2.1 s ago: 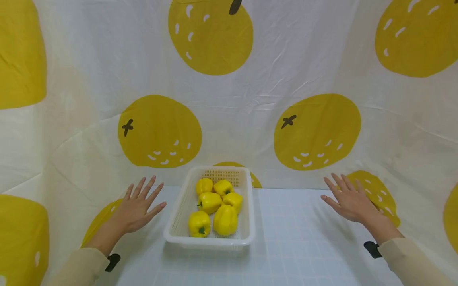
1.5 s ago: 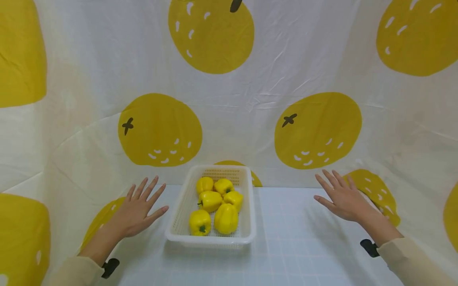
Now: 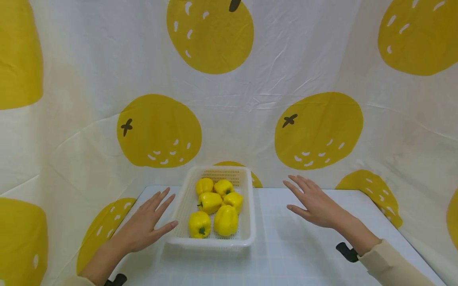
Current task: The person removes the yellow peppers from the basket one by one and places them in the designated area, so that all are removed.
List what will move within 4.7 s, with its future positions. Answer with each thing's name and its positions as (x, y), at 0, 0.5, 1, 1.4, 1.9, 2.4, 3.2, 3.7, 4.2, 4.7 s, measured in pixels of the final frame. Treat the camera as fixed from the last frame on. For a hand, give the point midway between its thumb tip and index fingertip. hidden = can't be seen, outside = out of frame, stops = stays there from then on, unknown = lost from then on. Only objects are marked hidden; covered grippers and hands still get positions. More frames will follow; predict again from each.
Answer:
yellow bell pepper: (225, 220) (225, 220) (225, 220) (225, 220) (225, 220) (225, 220) (226, 223) (227, 220) (228, 215) (233, 205)
left hand: (173, 211) (175, 213) (179, 217) (181, 221) stops
right hand: (286, 197) (272, 200) (258, 203) (244, 209) (231, 217) (223, 221) (222, 228) (223, 223) (224, 214) (233, 199)

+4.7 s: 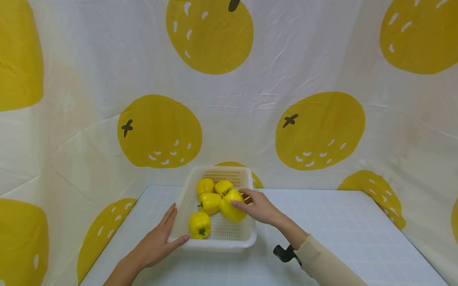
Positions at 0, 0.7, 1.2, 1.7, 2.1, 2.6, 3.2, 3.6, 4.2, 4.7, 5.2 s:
yellow bell pepper: (233, 206) (254, 195) (266, 192) (269, 192) (268, 194) stops
right hand: (233, 200) (255, 187) (268, 187) (271, 188) (272, 190) (274, 191) (277, 192) (279, 191) (270, 194) (257, 196) (237, 199)

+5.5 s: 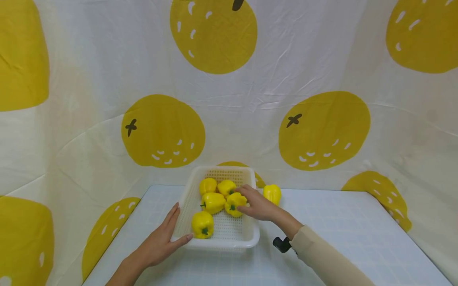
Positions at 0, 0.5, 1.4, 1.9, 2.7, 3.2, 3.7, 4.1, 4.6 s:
yellow bell pepper: (235, 204) (234, 205) (231, 212) (228, 209) (232, 193) (246, 189) (264, 192) (280, 193) (291, 194)
right hand: (233, 202) (231, 205) (228, 211) (226, 208) (235, 190) (249, 185) (266, 188) (283, 188) (295, 189)

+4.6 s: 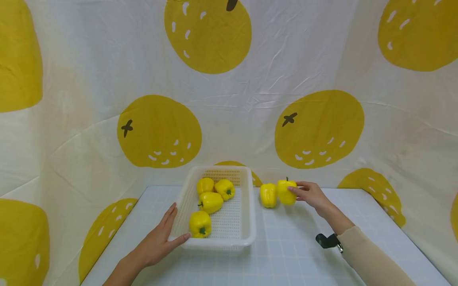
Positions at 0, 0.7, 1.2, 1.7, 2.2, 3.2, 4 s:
right hand: (291, 187) (298, 189) (298, 190) (296, 192) (303, 190) (287, 194) (258, 201)

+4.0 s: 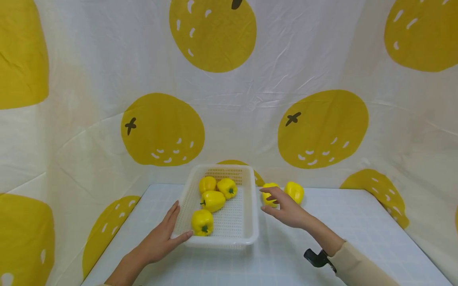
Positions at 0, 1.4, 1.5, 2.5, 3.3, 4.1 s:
yellow bell pepper: (203, 222) (203, 222) (203, 222) (202, 225) (216, 213) (240, 200)
right hand: (260, 201) (203, 222) (203, 223) (202, 228) (216, 208) (241, 195)

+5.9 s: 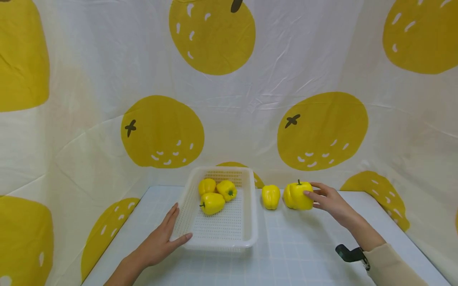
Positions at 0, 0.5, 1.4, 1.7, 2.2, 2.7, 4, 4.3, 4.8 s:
yellow bell pepper: (302, 195) (315, 194) stops
right hand: (307, 189) (322, 188) (328, 192) (327, 192) (328, 193) (334, 189) (265, 186) (244, 186) (219, 190)

